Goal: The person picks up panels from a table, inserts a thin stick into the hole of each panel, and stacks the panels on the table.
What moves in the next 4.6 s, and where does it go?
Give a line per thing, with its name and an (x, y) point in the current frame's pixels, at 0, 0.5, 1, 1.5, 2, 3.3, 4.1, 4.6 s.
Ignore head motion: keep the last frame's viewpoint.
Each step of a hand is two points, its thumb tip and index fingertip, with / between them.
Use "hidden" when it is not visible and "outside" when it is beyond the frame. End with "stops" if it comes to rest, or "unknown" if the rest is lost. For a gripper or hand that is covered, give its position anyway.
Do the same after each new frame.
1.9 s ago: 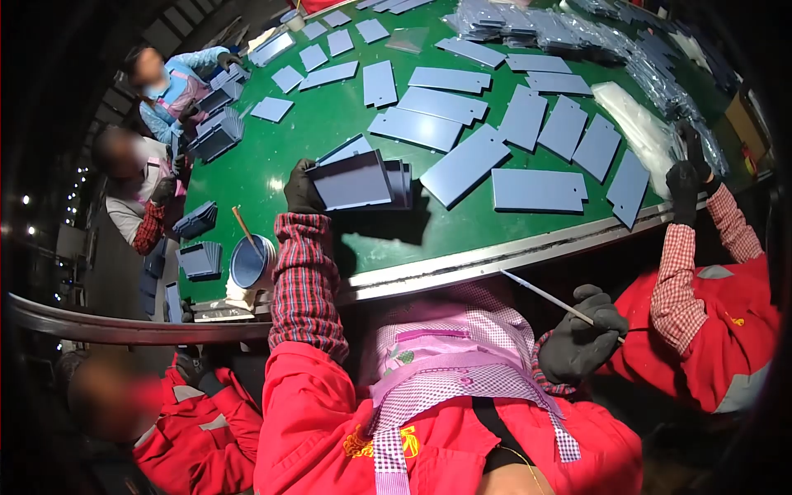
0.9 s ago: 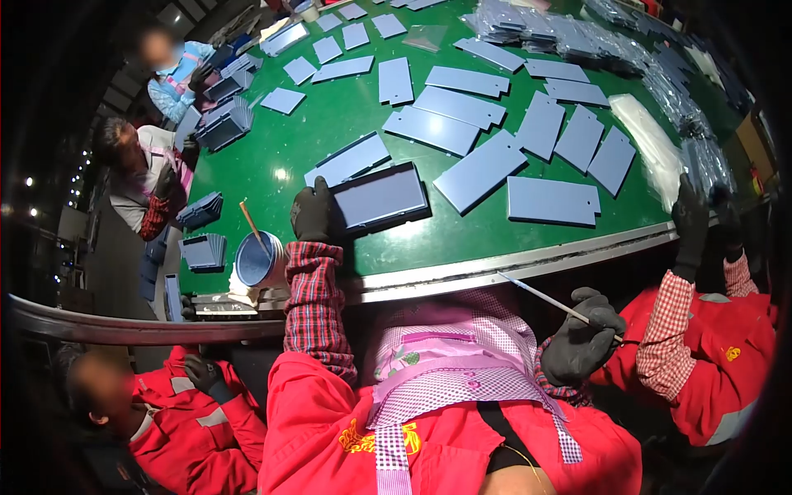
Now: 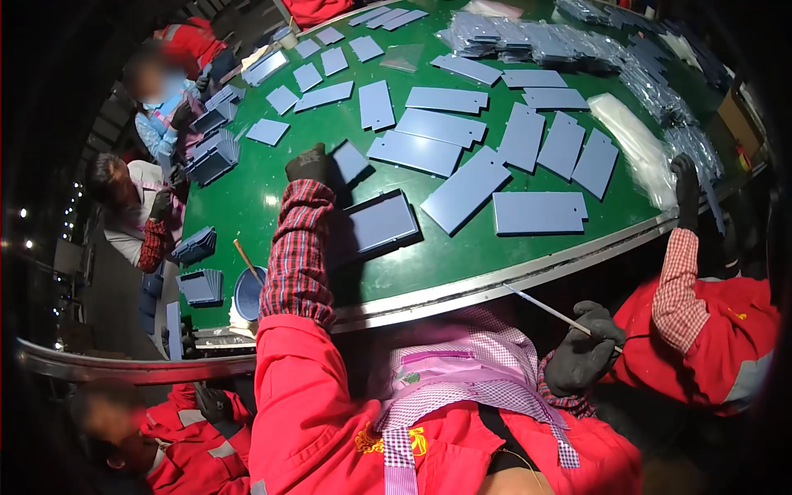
thin stick with blue tip: (564, 318) (552, 296) (507, 276) (386, 269) (556, 188) (456, 341) (451, 352) (452, 355)
blue notched panel with hole: (345, 163) (413, 292) (422, 309) (477, 296) (434, 317) (359, 278) (353, 293) (352, 296)
left hand: (319, 158)/(319, 154) (415, 258)/(451, 261) (436, 284)/(463, 289) (470, 304)/(492, 300) (447, 299)/(472, 297) (372, 279)/(370, 269) (373, 290)/(363, 279) (372, 292)/(362, 281)
right hand: (611, 345)/(595, 327) (583, 355)/(582, 319) (517, 332)/(503, 301) (407, 341)/(405, 319) (524, 244)/(538, 219) (485, 363)/(477, 355) (480, 376)/(474, 360) (481, 380)/(471, 367)

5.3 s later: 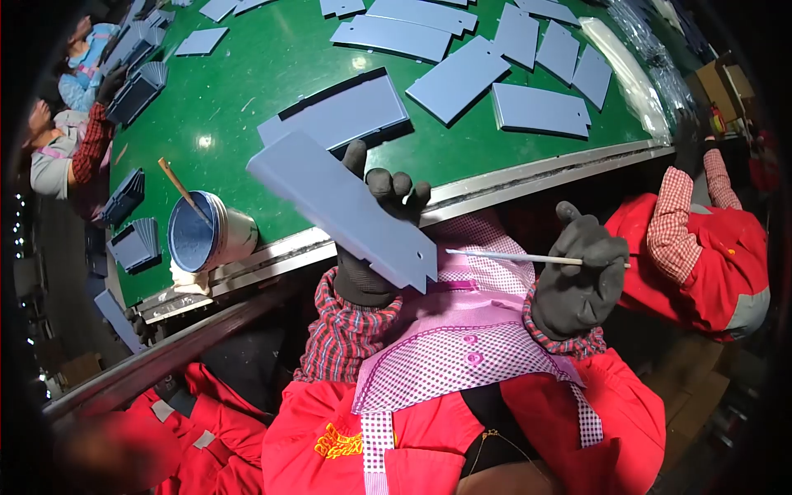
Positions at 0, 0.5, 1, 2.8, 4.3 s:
thin stick with blue tip: (537, 259) (515, 260) (512, 260) (630, 267) (653, 260)
blue notched panel with hole: (343, 208) (338, 211) (337, 211) (641, 151) hidden
left hand: (346, 195)/(360, 142) (342, 181)/(351, 149) (378, 197)/(378, 152) (638, 125)/(646, 126) (328, 94)/(327, 90)
right hand: (618, 264)/(587, 260) (586, 261)/(543, 260) (582, 257)/(539, 257) (653, 122)/(654, 125) (679, 313)/(670, 285)

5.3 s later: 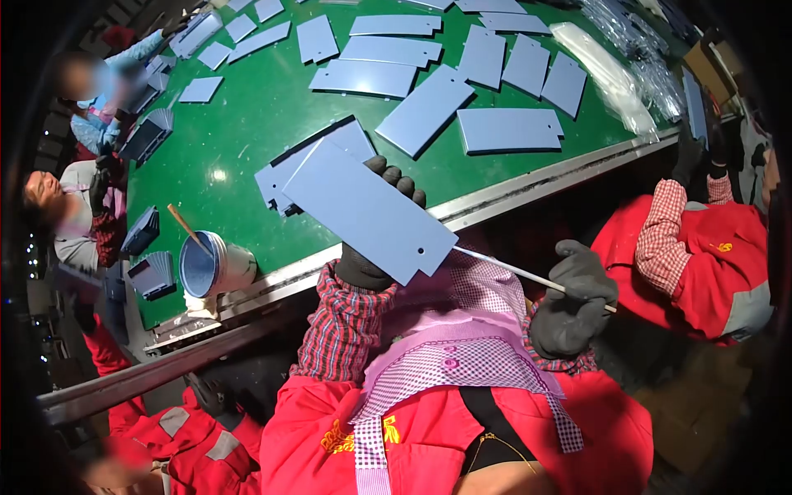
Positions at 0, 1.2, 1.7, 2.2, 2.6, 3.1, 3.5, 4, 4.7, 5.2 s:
thin stick with blue tip: (535, 277) (471, 287) (485, 286) (527, 283) (488, 301) (480, 283) (483, 272) (486, 271) (635, 263) (642, 266)
blue notched panel with hole: (369, 212) (337, 225) (337, 227) (354, 204) (382, 202) (378, 197) (378, 189) (381, 189) (581, 111) (609, 112)
left hand: (364, 178)/(382, 161) (339, 200)/(356, 179) (344, 187)/(356, 196) (339, 188)/(345, 181) (349, 193)/(351, 184) (348, 191)/(347, 183) (348, 184)/(345, 178) (352, 182)/(348, 179) (538, 102)/(553, 89) (600, 111)/(601, 101)
right hand: (599, 307)/(568, 286) (516, 306)/(495, 291) (544, 304)/(509, 292) (589, 318)/(568, 297) (530, 333)/(513, 312) (520, 310)/(501, 289) (518, 295)/(501, 279) (523, 289)/(507, 277) (661, 305)/(651, 293) (665, 287)/(654, 291)

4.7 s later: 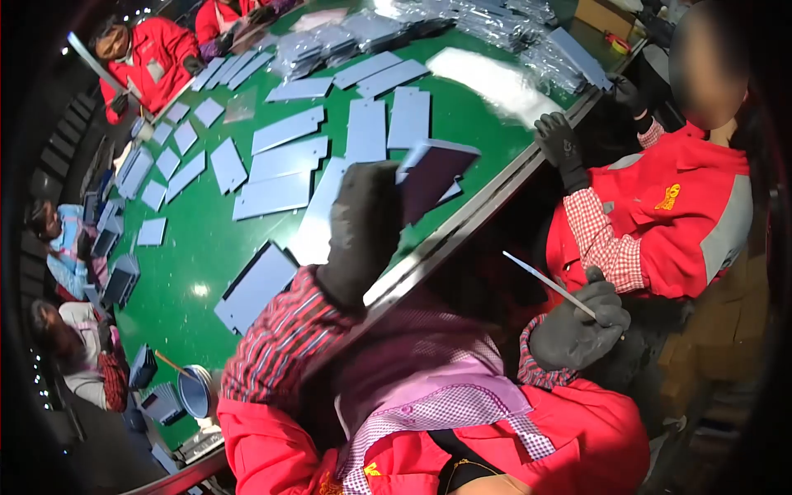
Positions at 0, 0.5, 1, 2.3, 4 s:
thin stick with blue tip: (557, 287) (576, 278) (561, 274) (458, 326) (296, 335)
blue notched panel with hole: (433, 176) (496, 137) (474, 132) stops
blue notched panel with hole: (260, 290) (260, 290) (260, 290) (293, 322) (324, 398)
left hand: (390, 188)/(398, 168) (491, 135)/(488, 124) (457, 170)/(462, 150) (262, 327)/(281, 306) (246, 484)/(237, 482)
right hand: (600, 317)/(588, 307) (607, 290)/(601, 293) (607, 315)/(592, 292) (531, 367)/(509, 344) (230, 329)/(205, 304)

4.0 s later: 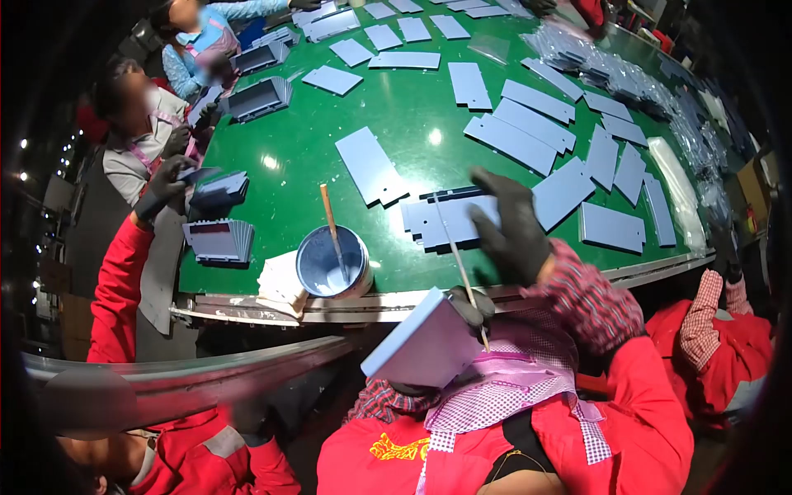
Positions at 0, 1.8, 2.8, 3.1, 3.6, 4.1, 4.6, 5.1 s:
thin stick with blue tip: (460, 269) (565, 265) (594, 293) (633, 302) (604, 339) (586, 338) (577, 338) (586, 334)
blue notched panel with hole: (423, 343) (522, 296) (529, 304) (498, 286) (479, 276) (476, 275) stops
blue notched panel with hole: (370, 167) (721, 219) hidden hidden hidden hidden hidden hidden
left hand: (268, 387)/(263, 380) (549, 280)/(551, 292) (543, 288)/(555, 284) (505, 265)/(521, 257) (486, 245)/(494, 254) (479, 246)/(492, 253) (487, 248)/(493, 261) (481, 254)/(498, 252)
right hand: (471, 220)/(475, 178) (679, 220)/(686, 213) (587, 295)/(594, 270) (631, 313)/(634, 294) (617, 350)/(607, 337) (600, 345)/(587, 339) (589, 342)/(577, 333) (592, 341)/(582, 329)

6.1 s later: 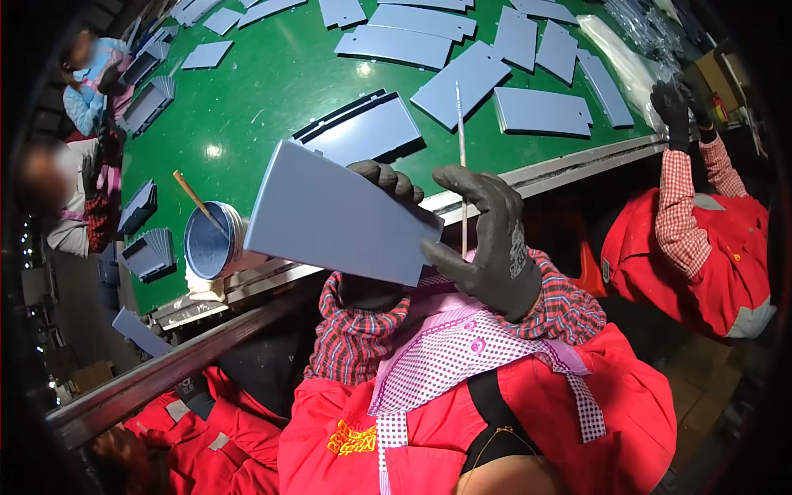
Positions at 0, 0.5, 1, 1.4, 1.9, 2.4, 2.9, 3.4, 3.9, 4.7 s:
thin stick with blue tip: (463, 170) (498, 172) (496, 172) (502, 177) (520, 175) (524, 155) (517, 105) (479, 65) (489, 94) (588, 194)
blue notched panel with hole: (342, 214) (344, 218) (354, 209) (358, 209) (227, 104) (126, 64) (122, 144) (145, 145) (152, 140) (146, 118)
left hand: (343, 186)/(371, 179) (330, 186)/(345, 174) (341, 175)/(356, 166) (350, 170)/(361, 174) (229, 87)/(257, 60) (123, 91)/(116, 94) (115, 153)/(112, 154) (129, 154)/(127, 155) (138, 139)/(134, 142) (357, 108)/(351, 101)
right hand: (433, 244)/(456, 175) (462, 228)/(490, 178) (468, 226)/(489, 179) (471, 232)/(495, 186) (490, 219)/(514, 170) (507, 203)/(506, 168) (508, 147)/(494, 134) (484, 122)/(470, 103) (483, 129)/(473, 123) (570, 229)/(582, 208)

